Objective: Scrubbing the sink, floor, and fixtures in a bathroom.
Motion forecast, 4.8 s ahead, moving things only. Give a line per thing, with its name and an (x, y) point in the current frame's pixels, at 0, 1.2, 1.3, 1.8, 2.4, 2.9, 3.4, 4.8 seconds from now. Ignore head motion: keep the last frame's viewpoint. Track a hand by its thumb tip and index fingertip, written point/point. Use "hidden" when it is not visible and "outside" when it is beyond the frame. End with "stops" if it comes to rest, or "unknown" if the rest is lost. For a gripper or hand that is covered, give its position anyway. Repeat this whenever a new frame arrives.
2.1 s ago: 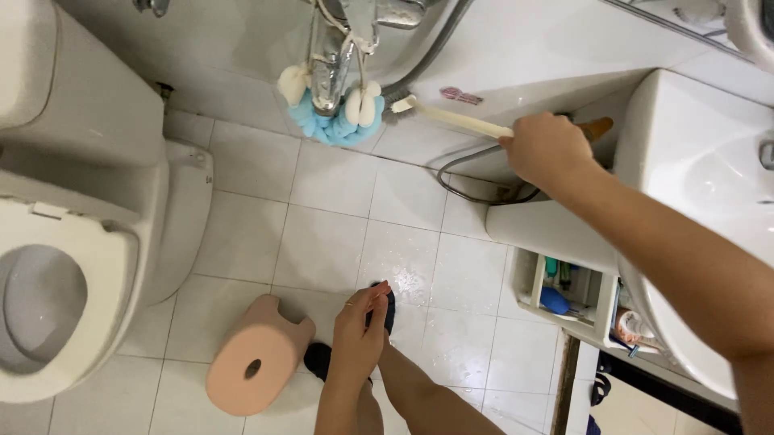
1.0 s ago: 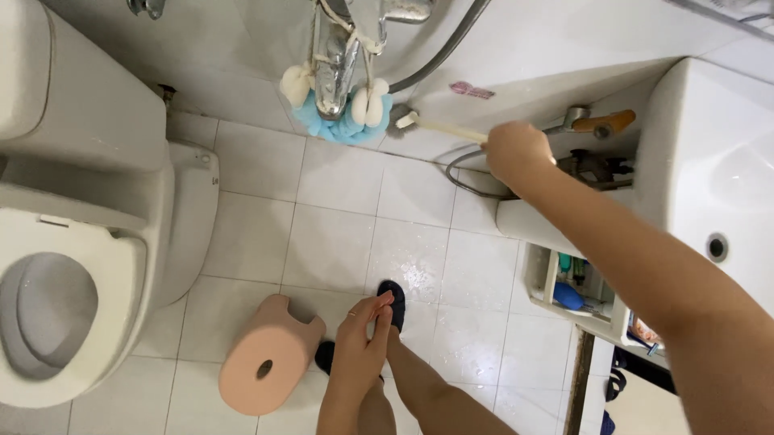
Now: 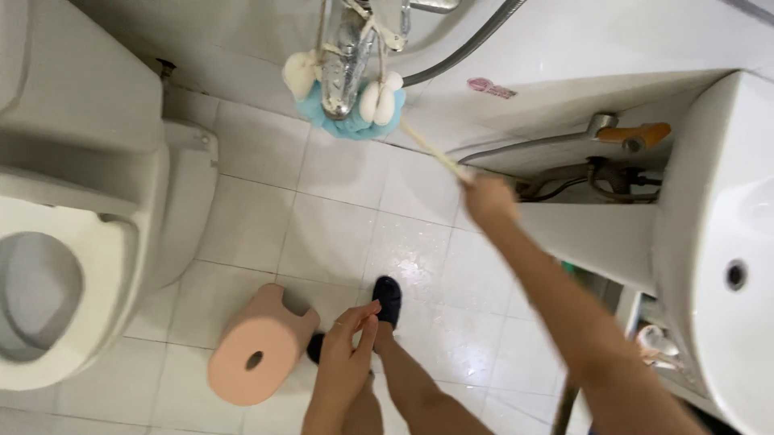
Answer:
long cream-handled scrub brush with gray bristles: (432, 149) (435, 168) (464, 171) (468, 167) (452, 161) (443, 151) (470, 158) (414, 139)
left hand: (375, 319)/(377, 306) (381, 327)/(384, 313) (381, 327)/(383, 312) (381, 325)/(384, 311) (376, 328)/(379, 315) (381, 328)/(384, 316) (379, 327)/(381, 317) (287, 338)/(294, 324)
right hand: (470, 184)/(485, 202) (461, 219)/(463, 237) (483, 227)/(484, 247) (486, 223)/(485, 241) (482, 214)/(484, 232) (483, 225)/(481, 238) (498, 229)/(498, 236) (444, 170)/(462, 184)

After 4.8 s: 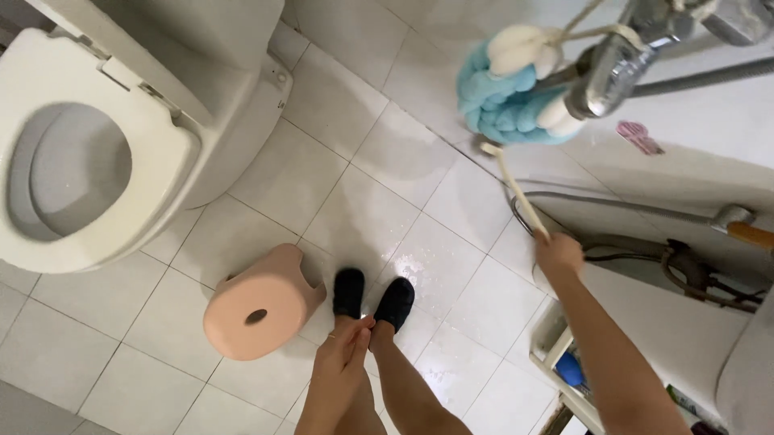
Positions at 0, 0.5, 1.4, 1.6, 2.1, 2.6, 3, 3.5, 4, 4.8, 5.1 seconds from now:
long cream-handled scrub brush with gray bristles: (516, 191) (455, 153) (474, 221) (486, 244) (376, 164) (463, 207) (330, 95) (364, 202) (316, 131) (298, 110) (314, 129)
left hand: (365, 332)/(370, 320) (341, 305)/(350, 293) (274, 275)/(284, 269) (299, 260)/(309, 253) (344, 259)/(352, 251) (345, 266)/(352, 261) (352, 268)/(357, 261) (355, 262)/(366, 260) (333, 269)/(346, 268) (328, 262)/(340, 262) (328, 260)/(340, 261)
right hand: (535, 231)/(544, 251) (466, 203)/(472, 222) (474, 263)/(481, 268) (485, 278)/(487, 289) (387, 200)/(390, 208) (468, 236)/(470, 240) (347, 130)/(352, 142) (382, 232)/(392, 243) (324, 166)/(327, 185) (309, 155)/(317, 157) (333, 178)/(340, 171)

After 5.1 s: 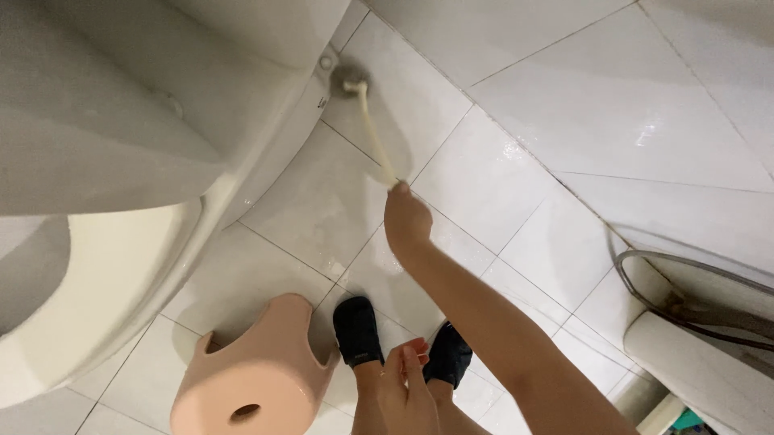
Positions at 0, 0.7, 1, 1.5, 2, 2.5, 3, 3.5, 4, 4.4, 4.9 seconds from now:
long cream-handled scrub brush with gray bristles: (376, 139) (360, 91) (348, 113) (335, 93) (337, 137) (381, 119) (377, 194) (446, 235) (485, 199) (531, 228) (472, 269)
left hand: (406, 347)/(420, 343) (413, 345)/(428, 345) (371, 353)/(391, 343) (357, 357)/(385, 347) (362, 353)/(394, 343) (357, 363)/(389, 354) (376, 364)/(407, 361) (373, 360)/(403, 357) (384, 363)/(410, 360) (402, 378)/(418, 377) (400, 369)/(418, 378)
right hand: (398, 209)/(408, 198) (376, 169)/(390, 150) (362, 195)/(379, 167) (358, 181)/(366, 149) (351, 218)/(363, 183) (401, 167)/(400, 180) (416, 257)/(416, 252) (473, 284)/(474, 280) (501, 269)/(497, 250) (528, 278)/(516, 293) (468, 325)/(469, 318)

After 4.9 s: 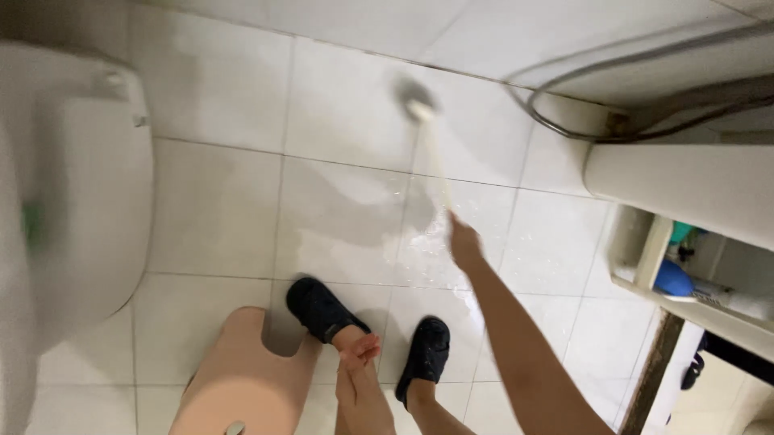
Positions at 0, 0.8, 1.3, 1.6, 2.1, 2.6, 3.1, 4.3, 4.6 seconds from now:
long cream-handled scrub brush with gray bristles: (435, 163) (528, 205) (500, 200) (535, 192) (585, 178) (523, 183) (579, 216) (559, 274) (547, 261)
left hand: (349, 340)/(380, 333) (463, 364)/(482, 366) (496, 380)/(514, 386) (474, 375)/(488, 382) (448, 371)/(455, 374) (415, 365)/(424, 369) (450, 366)/(454, 371) (500, 355)/(508, 366) (505, 358)/(510, 370)
right hand: (449, 226)/(448, 218) (531, 250)/(522, 275) (513, 257)/(520, 259) (534, 237)/(535, 253) (550, 208)/(553, 218) (511, 224)/(505, 241) (563, 246)/(559, 263) (539, 312)/(537, 325) (535, 299)/(534, 313)

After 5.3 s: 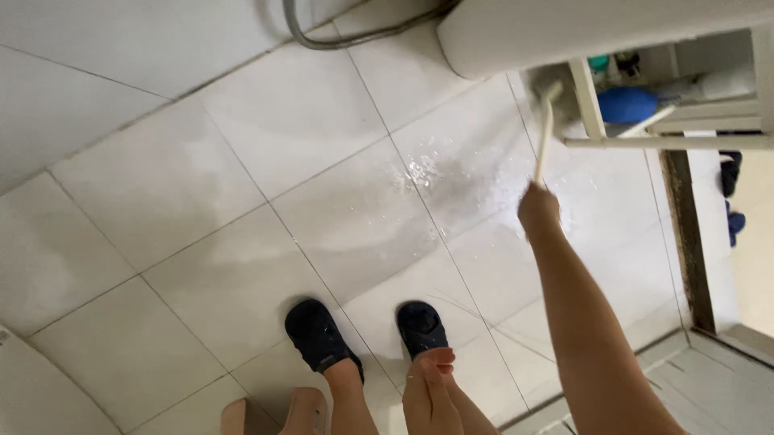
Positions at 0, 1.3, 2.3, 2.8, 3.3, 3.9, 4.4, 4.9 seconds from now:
long cream-handled scrub brush with gray bristles: (544, 140) (550, 164) (555, 166) (522, 158) (526, 162) (506, 142) (541, 267) (487, 208)
left hand: (420, 358)/(448, 357) (437, 361)/(464, 361) (431, 367)/(454, 363) (442, 364)/(462, 363) (446, 366)/(464, 365) (445, 368)/(454, 367) (450, 374)/(459, 371) (465, 374)/(465, 378)
right hand: (532, 206)/(534, 193) (540, 199)/(537, 228) (547, 190)/(541, 218) (507, 200)/(504, 218) (516, 206)/(513, 225) (486, 184)/(483, 204) (516, 295)/(508, 315) (484, 248)/(468, 278)

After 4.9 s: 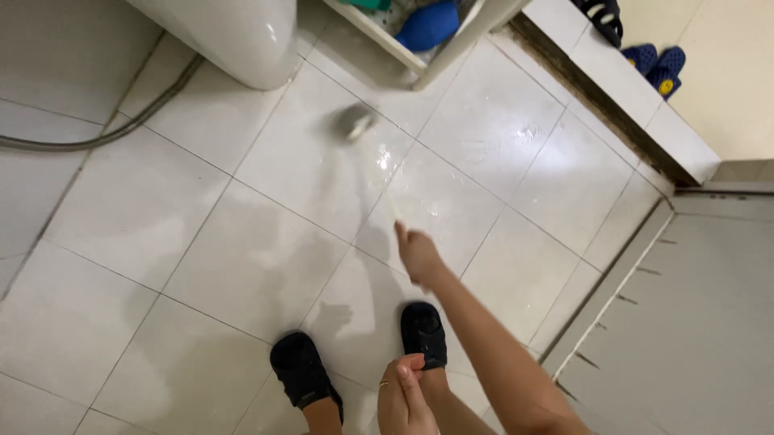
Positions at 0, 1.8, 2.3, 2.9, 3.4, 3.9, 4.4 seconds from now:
long cream-handled scrub brush with gray bristles: (379, 180) (327, 222) (210, 21) outside outside outside hidden
right hand: (396, 220)/(401, 256) (340, 344)/(329, 365) (225, 204)/(225, 220) (186, 49)/(195, 71) outside (376, 60)/(399, 29) (367, 84)/outside

